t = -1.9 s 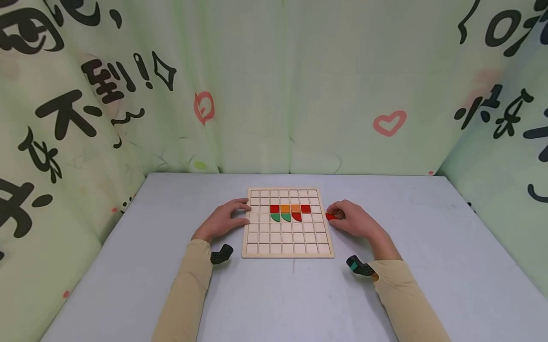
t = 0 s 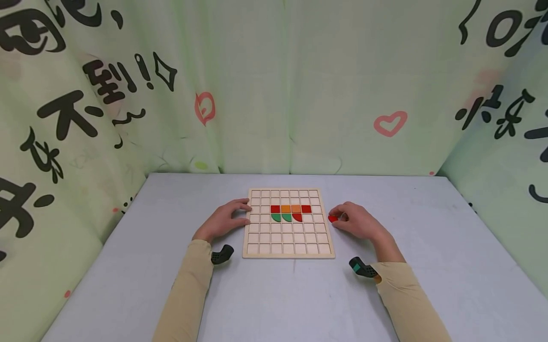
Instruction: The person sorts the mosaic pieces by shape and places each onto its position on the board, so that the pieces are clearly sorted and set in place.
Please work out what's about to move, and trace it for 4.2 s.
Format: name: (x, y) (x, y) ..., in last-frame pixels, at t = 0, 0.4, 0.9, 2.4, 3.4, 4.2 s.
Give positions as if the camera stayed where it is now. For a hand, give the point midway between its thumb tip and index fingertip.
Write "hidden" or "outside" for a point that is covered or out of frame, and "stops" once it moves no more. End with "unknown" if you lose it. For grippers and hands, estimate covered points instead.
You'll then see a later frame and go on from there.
red quarter-circle mosaic piece: (333, 219) (333, 218) (326, 212) (307, 217) stops
right hand: (338, 218) (337, 218) (330, 213) (313, 218) stops

